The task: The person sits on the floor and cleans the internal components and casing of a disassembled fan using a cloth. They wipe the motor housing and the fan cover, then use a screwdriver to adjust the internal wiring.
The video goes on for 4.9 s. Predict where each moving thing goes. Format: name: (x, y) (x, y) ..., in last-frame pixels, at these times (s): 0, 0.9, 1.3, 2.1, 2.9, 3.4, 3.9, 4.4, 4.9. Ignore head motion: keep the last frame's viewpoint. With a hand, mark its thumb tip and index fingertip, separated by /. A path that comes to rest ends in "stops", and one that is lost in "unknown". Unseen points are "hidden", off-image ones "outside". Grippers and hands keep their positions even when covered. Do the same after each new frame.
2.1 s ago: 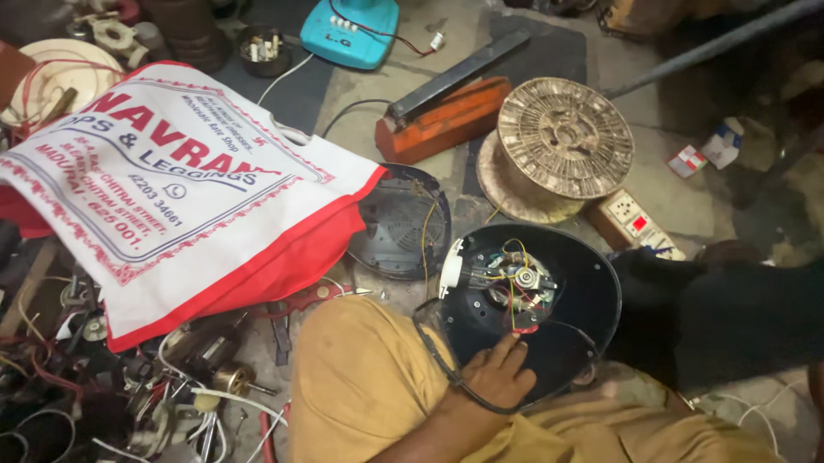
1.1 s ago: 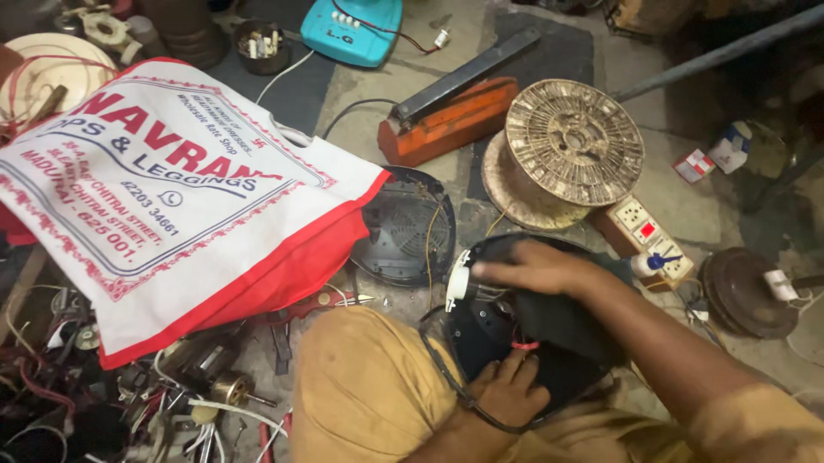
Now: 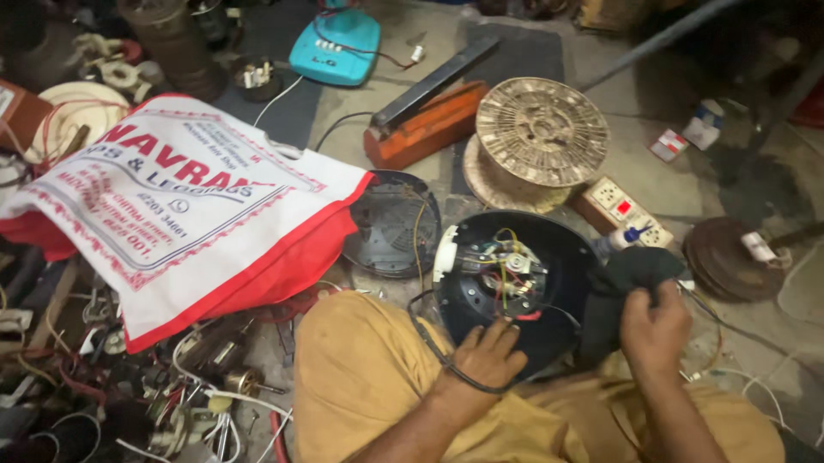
black appliance motor housing: (515, 296) (501, 304) (497, 295) (612, 209) (553, 231) (547, 221) (578, 189) (626, 211) (533, 276)
dark cleaning cloth: (624, 289) (616, 305) (629, 348) (594, 306) stops
left hand: (505, 374)/(513, 359) outside/(537, 445) (430, 226)/(421, 226) (489, 203)/(529, 174) (469, 199)/(495, 204) (475, 183)/(489, 183) (479, 168)/(483, 154) (605, 155)/(586, 109) (541, 195)/(544, 185)
right hand: (638, 287)/(642, 283) (582, 307)/(593, 306) (647, 325)/(668, 314) (745, 265)/(673, 250) (697, 223)/(660, 161) (679, 204)/(652, 168) (701, 193)/(663, 170) (723, 181)/(663, 162) (563, 299)/(539, 293)

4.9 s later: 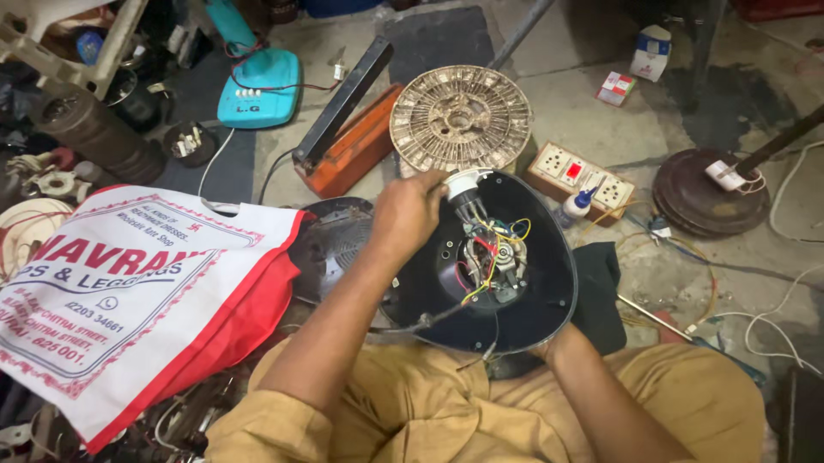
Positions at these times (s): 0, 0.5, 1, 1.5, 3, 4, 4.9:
black appliance motor housing: (479, 264) (430, 256) (420, 260) (426, 255) (429, 249) stops
dark cleaning cloth: (596, 293) (596, 293) (596, 293) (596, 293) (596, 293) (596, 293) (560, 276)
small oil bottle with blue nozzle: (575, 207) (575, 207) (580, 203) (600, 198) (523, 193) stops
left hand: (442, 190)/(444, 178) (408, 208)/(399, 179) (428, 251)/(371, 189) (413, 250)/(375, 183) (415, 238)/(382, 177) stops
right hand: (512, 279)/(488, 280) (535, 266)/(525, 274) (561, 216)/(587, 206) (605, 197)/(614, 191) (549, 224)/(565, 212) (484, 241)/(453, 238) (573, 299)/(613, 261)

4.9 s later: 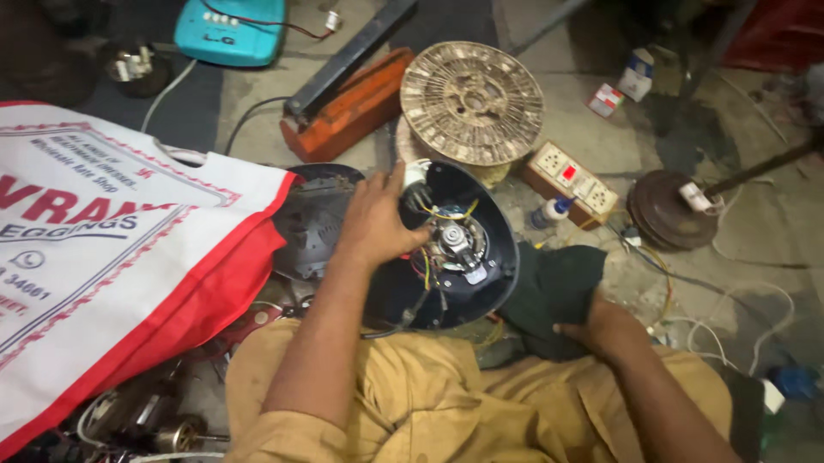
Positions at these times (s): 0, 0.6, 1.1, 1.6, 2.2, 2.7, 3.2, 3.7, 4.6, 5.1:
dark cleaning cloth: (554, 296) (533, 237) (487, 212) (493, 205) (500, 204) (505, 206) (503, 206) (505, 203) (501, 203) (498, 208)
right hand: (560, 320)/(601, 288) (569, 230)/(565, 238) (440, 223)/(462, 224) (450, 243)/(466, 216) (457, 251)/(473, 225) (458, 255)/(469, 223) (457, 254)/(468, 215) (462, 257)/(472, 225) (471, 250)/(480, 218) (471, 244)/(484, 220)

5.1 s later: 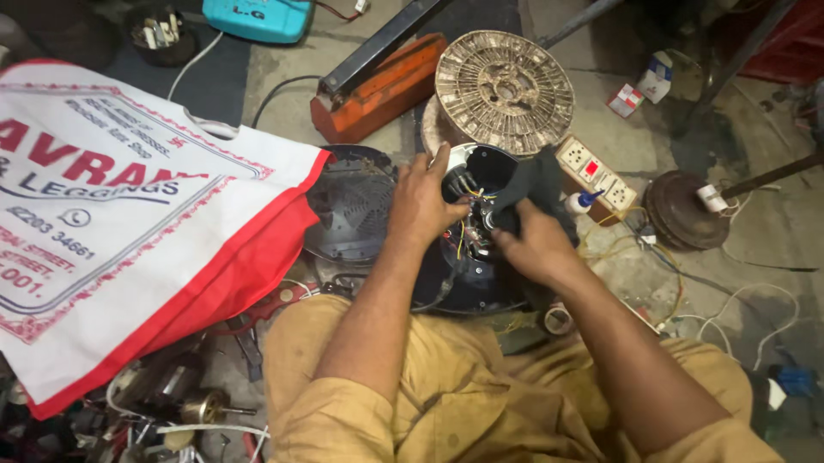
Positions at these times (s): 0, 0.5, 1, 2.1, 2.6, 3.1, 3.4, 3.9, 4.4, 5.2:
black appliance motor housing: (471, 234) (474, 234) (474, 230) (474, 233) (463, 228) (486, 238) (490, 236) (489, 238) (488, 259) (539, 240)
dark cleaning cloth: (534, 199) (533, 199) (529, 192) (545, 240) (530, 232) (556, 248) (595, 305) (579, 335) stops
left hand: (467, 209)/(444, 141) (465, 210)/(444, 142) (463, 209)/(444, 142) (465, 213)/(447, 144) (461, 212)/(444, 144) (469, 211)/(447, 145) (471, 212)/(450, 146) (473, 212)/(454, 143) (447, 183)/(436, 169) (486, 206)/(484, 174)
right hand: (507, 232)/(519, 210) (497, 231)/(500, 212) (496, 234)/(500, 215) (508, 303)/(500, 258) (469, 283)/(473, 252) (608, 275)/(616, 276) (658, 304)/(664, 292) (537, 271)/(538, 248) (548, 294)/(550, 263) (587, 277)/(574, 267)

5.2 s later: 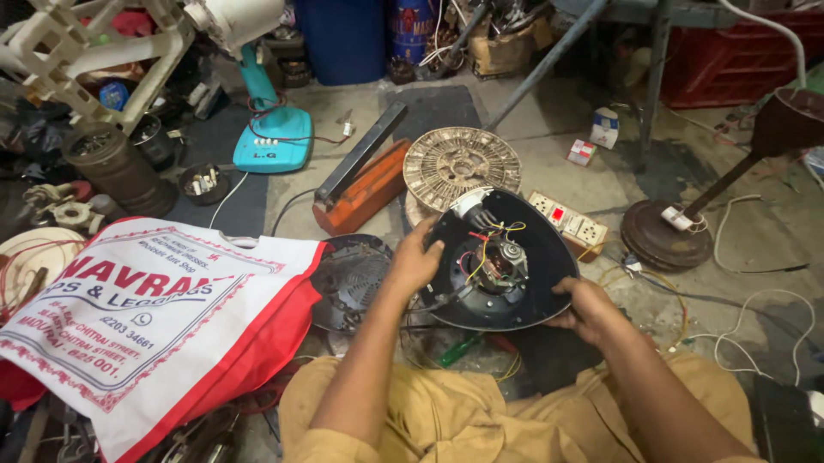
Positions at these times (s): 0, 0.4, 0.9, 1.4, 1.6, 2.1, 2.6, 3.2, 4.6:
black appliance motor housing: (500, 261) (485, 282) (481, 272) (479, 281) (492, 302) (475, 296) (491, 307) (483, 276) (489, 298)
left hand: (442, 242)/(437, 219) (414, 289)/(405, 270) (421, 289)/(405, 263) (438, 332)/(408, 297) (454, 344)/(428, 311) (358, 253)/(343, 228) (421, 304)/(405, 286) (411, 263)/(410, 278) (467, 307)/(467, 296)
right hand: (558, 285)/(549, 281) (545, 281)/(540, 274) (543, 251)/(539, 231) (528, 243)/(527, 226) (535, 254)/(527, 237) (612, 194)/(622, 176) (538, 263)/(546, 241) (541, 247)/(542, 237) (480, 303)/(476, 288)

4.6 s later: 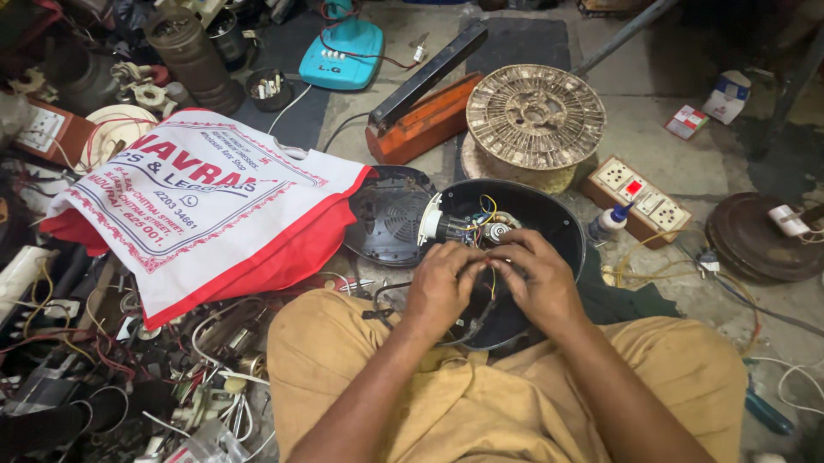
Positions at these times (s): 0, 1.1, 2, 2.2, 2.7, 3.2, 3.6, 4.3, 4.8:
black appliance motor housing: (505, 261) (496, 263) (487, 267) (496, 265) stops
dark cleaning cloth: (618, 298) (618, 298) (618, 298) (618, 298) (580, 302) (624, 255) (488, 238) (679, 232) (639, 328)
left hand: (480, 265)/(482, 253) (460, 240)/(458, 237) (470, 342)/(440, 281) (441, 348)/(423, 297) (441, 236)/(437, 230) (460, 249)/(459, 237) (461, 256)/(461, 249) (441, 256)/(443, 250) (460, 307)/(458, 299)
right hand: (494, 264)/(494, 248) (546, 225)/(545, 214) (528, 255)/(527, 237) (540, 263)/(542, 244) (586, 318)/(595, 289) (647, 272)/(636, 240) (482, 254)/(485, 227) (698, 185)/(701, 188) (518, 296)/(519, 261)

